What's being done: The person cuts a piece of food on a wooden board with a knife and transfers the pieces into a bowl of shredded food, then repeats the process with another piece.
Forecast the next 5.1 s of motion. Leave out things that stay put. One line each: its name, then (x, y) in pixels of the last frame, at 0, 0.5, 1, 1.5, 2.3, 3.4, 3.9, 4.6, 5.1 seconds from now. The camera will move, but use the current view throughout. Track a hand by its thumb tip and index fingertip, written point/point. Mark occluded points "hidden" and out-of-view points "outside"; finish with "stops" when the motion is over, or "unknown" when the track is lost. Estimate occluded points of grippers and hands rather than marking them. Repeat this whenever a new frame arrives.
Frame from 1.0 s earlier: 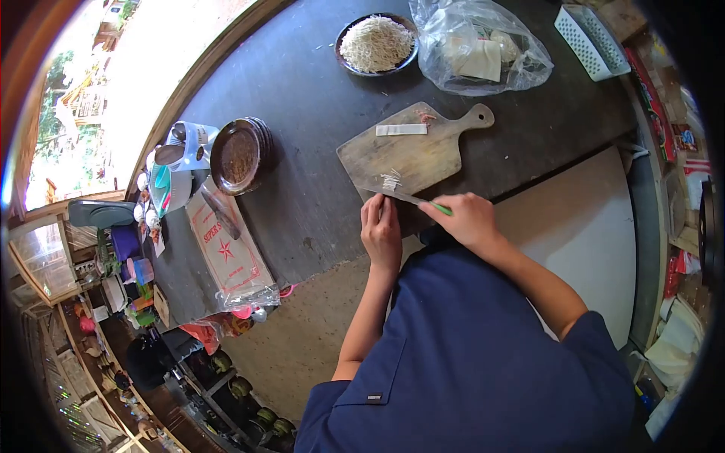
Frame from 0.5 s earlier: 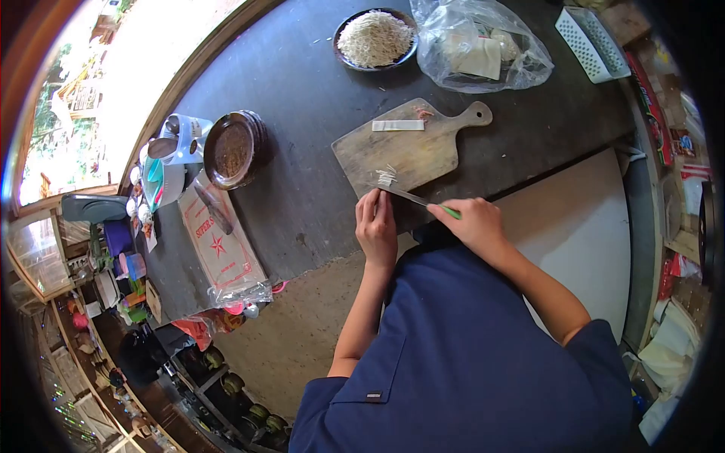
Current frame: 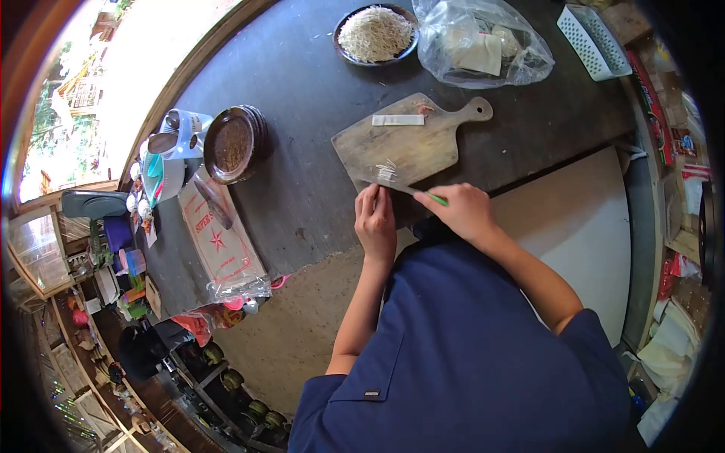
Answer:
green-handled knife: (403, 189) (418, 198) (401, 188) (415, 194) (398, 187) (413, 194) (405, 192) (407, 191) (413, 195)
right hand: (418, 196)/(432, 202) (429, 203)/(443, 212) (416, 198)/(432, 205) (431, 201)/(447, 211) (414, 196)/(428, 200) (430, 202)/(444, 201) (423, 201)/(437, 200) (418, 200)/(433, 201) (432, 205)/(446, 205)

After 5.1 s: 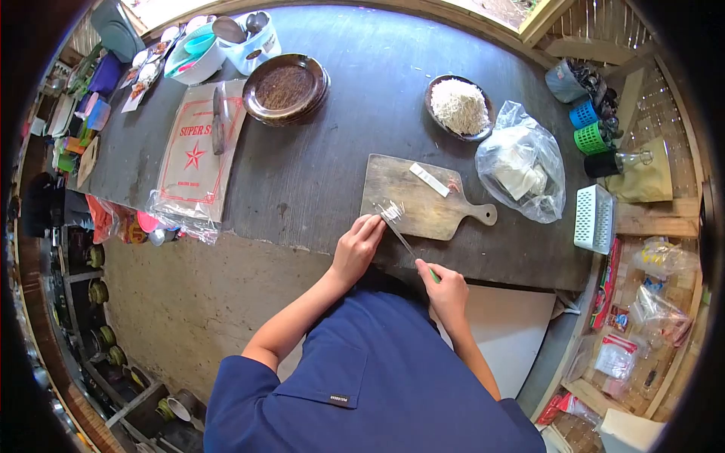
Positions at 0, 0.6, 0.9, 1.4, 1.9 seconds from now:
right hand: (418, 261)/(423, 266) (412, 251)/(417, 256) (408, 249)/(413, 254) (419, 261)/(423, 266) (408, 252)/(412, 256)

